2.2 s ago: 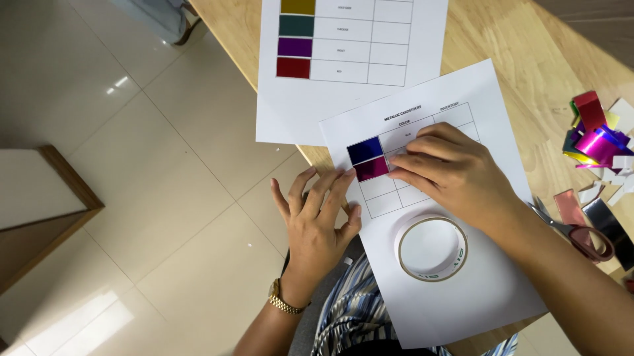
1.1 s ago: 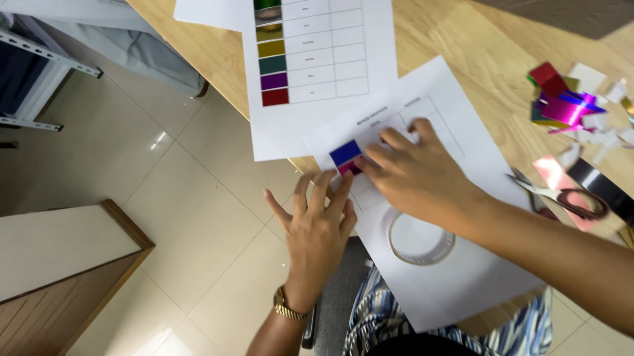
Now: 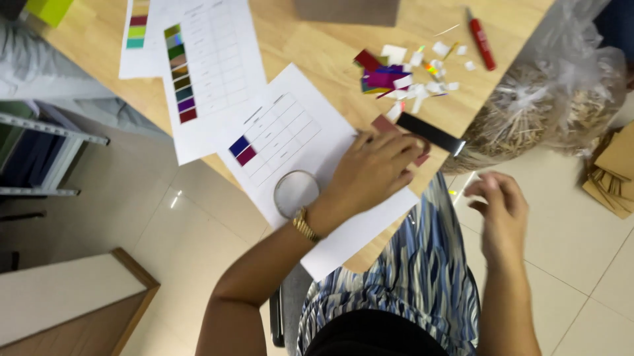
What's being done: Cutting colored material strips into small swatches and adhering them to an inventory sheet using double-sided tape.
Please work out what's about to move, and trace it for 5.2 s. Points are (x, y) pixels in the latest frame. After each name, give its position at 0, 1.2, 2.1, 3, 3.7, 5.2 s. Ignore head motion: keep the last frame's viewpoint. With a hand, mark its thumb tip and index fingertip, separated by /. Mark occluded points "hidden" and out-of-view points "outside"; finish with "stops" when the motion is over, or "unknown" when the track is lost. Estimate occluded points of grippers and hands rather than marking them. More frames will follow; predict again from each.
red-handled scissors: hidden (389, 153) (374, 248) (385, 245) (382, 230) (374, 175)
black cardstock strip with white back: (431, 133) (360, 190) (370, 189) (390, 188) (398, 185) (346, 97)
left hand: (413, 169)/(422, 148) (373, 197)/(359, 180) (339, 196)/(336, 199) (333, 202)/(342, 220) (341, 192)/(345, 214) (281, 181)/(282, 176)
right hand: (487, 178)/(481, 179) (399, 172)/(405, 148) (362, 266)/(365, 258) (371, 257)/(379, 261) (368, 239)/(377, 251) (379, 188)/(386, 165)

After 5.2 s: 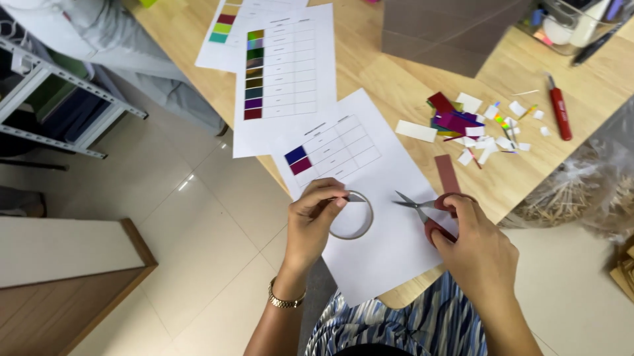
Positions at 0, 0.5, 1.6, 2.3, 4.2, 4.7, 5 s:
small black swatch with white back: (349, 198) (311, 230) (309, 180) (309, 180) (292, 221) (285, 215) (294, 209)
left hand: (343, 199)/(347, 195) (306, 213)/(315, 216) (293, 196)/(301, 182) (293, 197)/(302, 183) (285, 223)/(286, 216) (285, 225)/(283, 207) (294, 218)/(292, 200)
right hand: (434, 229)/(445, 208) (330, 230)/(327, 232) (333, 188)/(319, 175) (334, 186)/(320, 176) unknown

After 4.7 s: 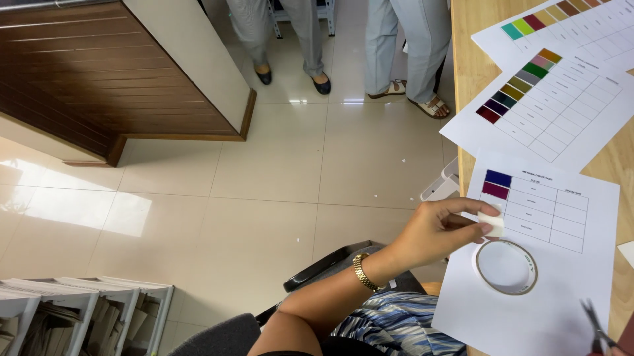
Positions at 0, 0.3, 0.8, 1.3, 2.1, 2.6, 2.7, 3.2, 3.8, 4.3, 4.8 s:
small black swatch with white back: (490, 224) (515, 230) (560, 271) outside outside outside outside outside outside outside (617, 313)
left hand: (482, 232)/(493, 217) (508, 238)/(521, 222) (549, 276)/(555, 257) (631, 349)/(622, 345) outside outside/(625, 352) outside/(624, 351) (630, 355)/(621, 351) outside/(618, 351) (632, 348)/(618, 343) (612, 311)/(604, 309)

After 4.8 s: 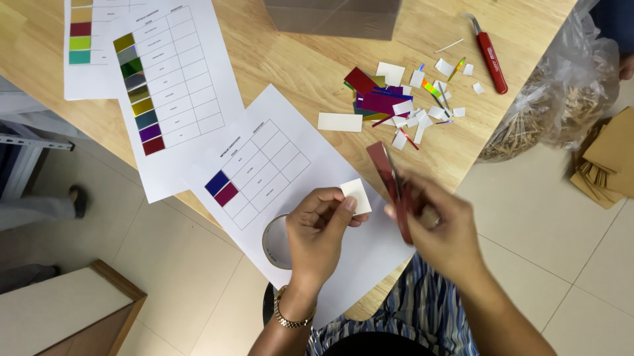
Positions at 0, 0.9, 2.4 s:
red-handled scissors: (398, 196) (386, 149) (386, 149)
small black swatch with white back: (356, 197) (317, 254) (226, 202)
left hand: (352, 202)/(349, 203) (307, 255)/(304, 253) (220, 229)/(220, 209)
right hand: (382, 209)/(397, 169) (332, 253)/(327, 247) (247, 200)/(230, 197)

